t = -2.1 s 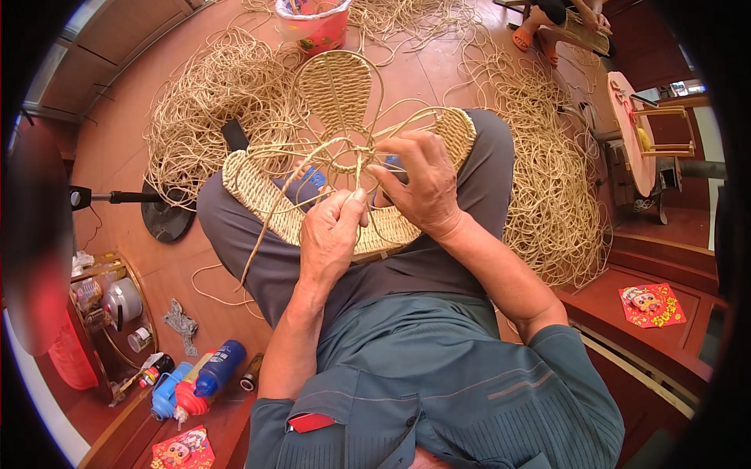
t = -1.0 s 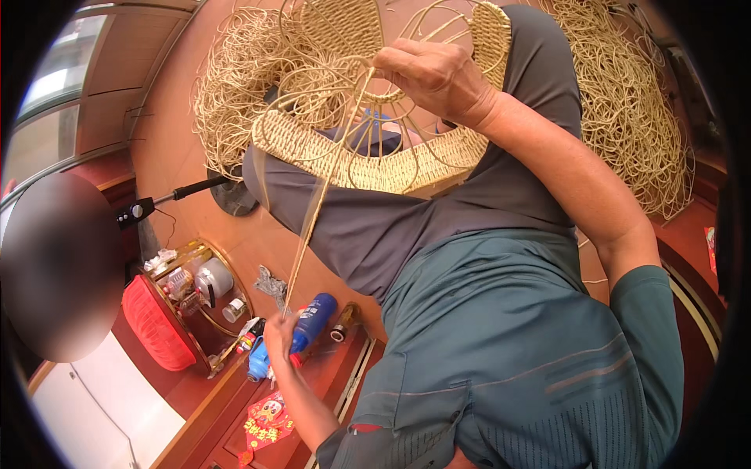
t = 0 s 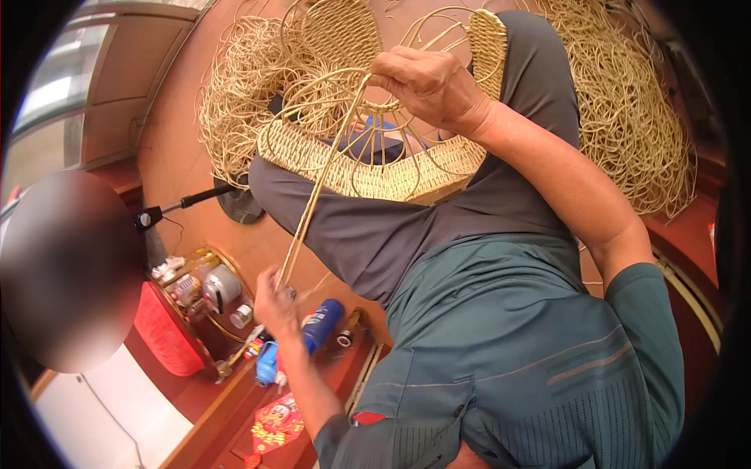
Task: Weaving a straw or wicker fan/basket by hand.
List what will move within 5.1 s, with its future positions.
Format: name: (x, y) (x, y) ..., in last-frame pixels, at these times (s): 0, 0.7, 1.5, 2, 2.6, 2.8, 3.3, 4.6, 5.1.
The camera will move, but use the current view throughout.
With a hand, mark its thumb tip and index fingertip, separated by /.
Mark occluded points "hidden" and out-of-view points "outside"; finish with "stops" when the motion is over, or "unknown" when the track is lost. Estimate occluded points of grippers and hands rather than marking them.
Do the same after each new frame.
straw weaving cord: (320, 185) (352, 135) (305, 113) (319, 56) (326, 80) (335, 91) (334, 107) (316, 129) (318, 125)
left hand: (276, 279)/(274, 274) (353, 193)/(341, 177) (262, 232)/(238, 209) (297, 74)/(287, 57) (387, 131)/(355, 105) (393, 125)/(349, 94) (376, 123)/(372, 118) (374, 183)/(360, 165) (395, 192)/(385, 174)
right hand: (375, 85)/(384, 73) (370, 88)/(376, 79) (373, 84)/(378, 75) (376, 90)/(376, 80) (383, 85)/(382, 80) (385, 87)/(382, 78) (393, 91)/(382, 72) (370, 89)/(380, 80) (366, 89)/(376, 79)

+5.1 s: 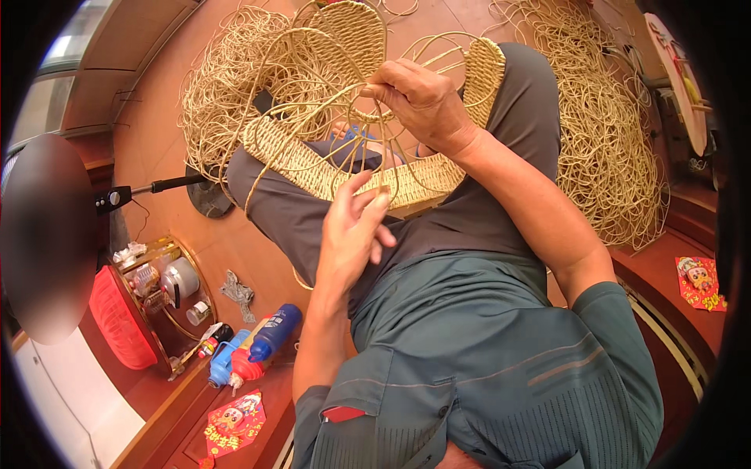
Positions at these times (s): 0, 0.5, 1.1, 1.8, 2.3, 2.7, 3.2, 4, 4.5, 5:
partly woven wire basket frame: (372, 108) (377, 103) (376, 105) (367, 104) (372, 102) (373, 95) (371, 93) (374, 95) (380, 90) (374, 94)
straw weaving cord: (317, 117) (270, 201) (336, 153) (344, 86) (352, 45) (351, 41) (349, 38) (340, 15) (340, 17) (248, 92)
left hand: (380, 196)/(371, 178) (179, 347)/(185, 351) (308, 223)/(305, 221) (332, 102)/(323, 79) (334, 5)/(326, 2) outside (337, 3)/(332, 11) (330, 33)/(321, 36) (336, 21)/(345, 33) (157, 225)/(174, 232)
right hand: (370, 91)/(382, 83) (371, 90)/(384, 82) (377, 88)/(388, 82) (374, 89)/(385, 86) (377, 94)/(390, 86) (393, 80)/(399, 73) (352, 6)/outside (339, 7)/(354, 21) (347, 13)/(340, 7) (332, 10)/(339, 7)

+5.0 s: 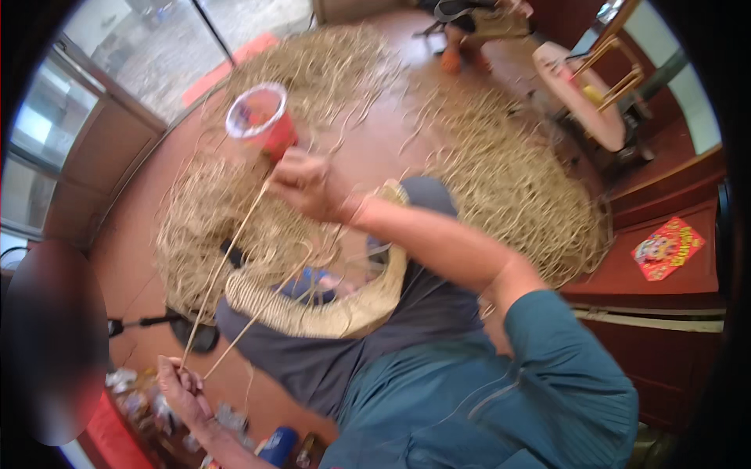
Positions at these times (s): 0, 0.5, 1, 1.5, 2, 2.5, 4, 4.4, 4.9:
straw weaving cord: (225, 258) (241, 326) (266, 256) (231, 315) (268, 267) (253, 294) (258, 287) (217, 280) (174, 289)
left hand: (163, 358)/(178, 365) (201, 451)/(202, 447) (271, 338)/(279, 340) outside (294, 288)/(290, 280) (301, 208)/(291, 204) (266, 377)/(267, 382) (182, 401)/(188, 391) (90, 424)/(88, 427)
right hand: (275, 187)/(280, 183) (272, 177)/(283, 177) (275, 167)/(287, 178) (263, 172)/(271, 167) (274, 172)/(283, 173) (274, 174)/(292, 178) (277, 180)/(278, 176) stops

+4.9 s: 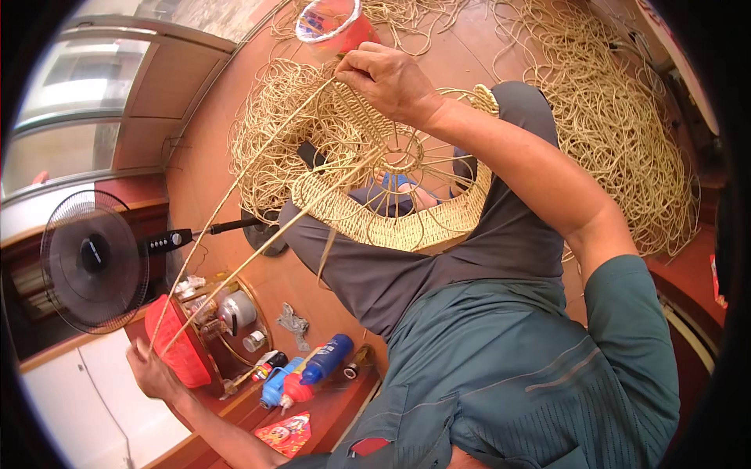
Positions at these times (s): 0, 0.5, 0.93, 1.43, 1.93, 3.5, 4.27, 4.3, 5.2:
straw weaving cord: (229, 197) (330, 244) (365, 164) (213, 224) (347, 272) (340, 77) (339, 113) (342, 115) (362, 173)
left hand: (139, 338)/(138, 342) (231, 257)/(212, 241) (349, 181)/(364, 189) (79, 326)/(77, 317) (183, 296)/(180, 285) (331, 81)/(332, 77) (367, 106)/(371, 115) (369, 109)/(373, 118) (402, 174)/(393, 188)
right hand: (341, 74)/(344, 69) (348, 72)/(352, 67) (341, 75)/(347, 70) (341, 73)/(349, 69) (354, 67)/(360, 64) (352, 72)/(359, 71) (368, 73)/(365, 71) (368, 73)/(365, 71) (402, 173)/(394, 162)

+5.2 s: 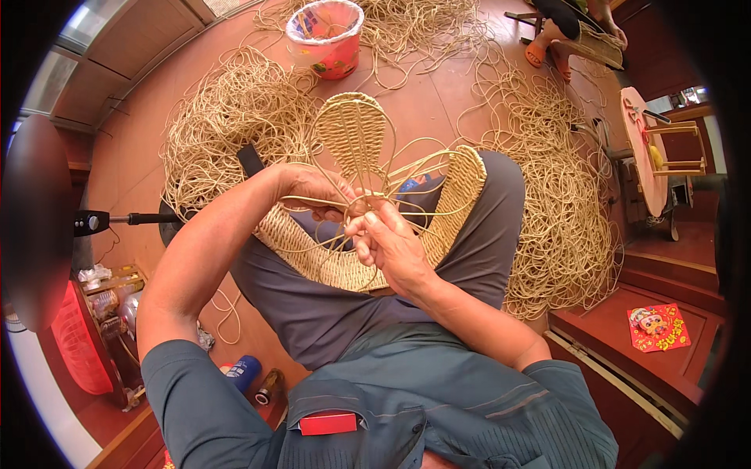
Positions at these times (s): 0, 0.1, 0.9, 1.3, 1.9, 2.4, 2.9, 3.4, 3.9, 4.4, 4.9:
straw weaving cord: (323, 202) (325, 202) (385, 244) (376, 231) (247, 266) (332, 234) (264, 242) (341, 197) (364, 158) (348, 151) (333, 152)
left hand: (364, 212)/(350, 224) (365, 214)/(350, 224) (386, 222)/(374, 229) (380, 265)/(374, 278) (119, 388)/(130, 387) (281, 287)/(275, 272) (139, 338)/(139, 338) (321, 234)/(303, 202) (360, 129)/(354, 127) (357, 181)/(332, 140) (362, 191)/(353, 151)
right hand: (369, 213)/(358, 198) (369, 209)/(356, 203) (408, 265)/(407, 260) (386, 197)/(378, 187) (375, 189)/(377, 183) (377, 187)/(383, 183) (374, 186)/(381, 180) stops

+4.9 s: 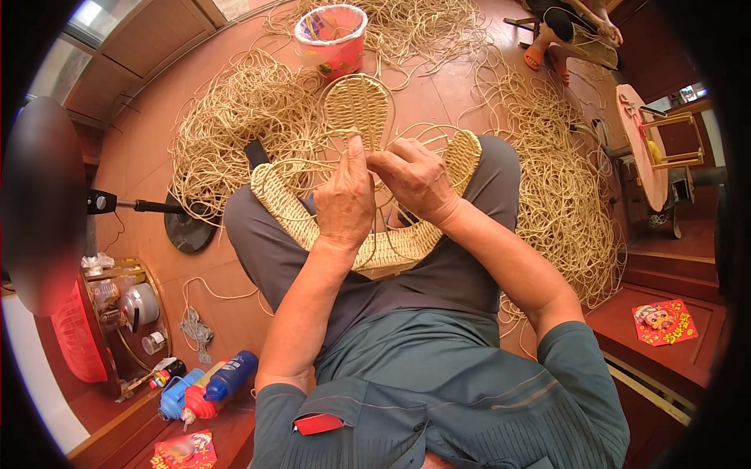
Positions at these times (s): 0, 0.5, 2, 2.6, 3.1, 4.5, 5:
straw weaving cord: (334, 132) (327, 165) (254, 230) (274, 224) (342, 184) (317, 162) (300, 132)
left hand: (362, 172)/(353, 132) (361, 181)/(370, 160) (132, 349)/(131, 352) (196, 301)/(194, 298) (316, 210)/(313, 197) (251, 242)/(247, 229) (352, 121)/(354, 115)

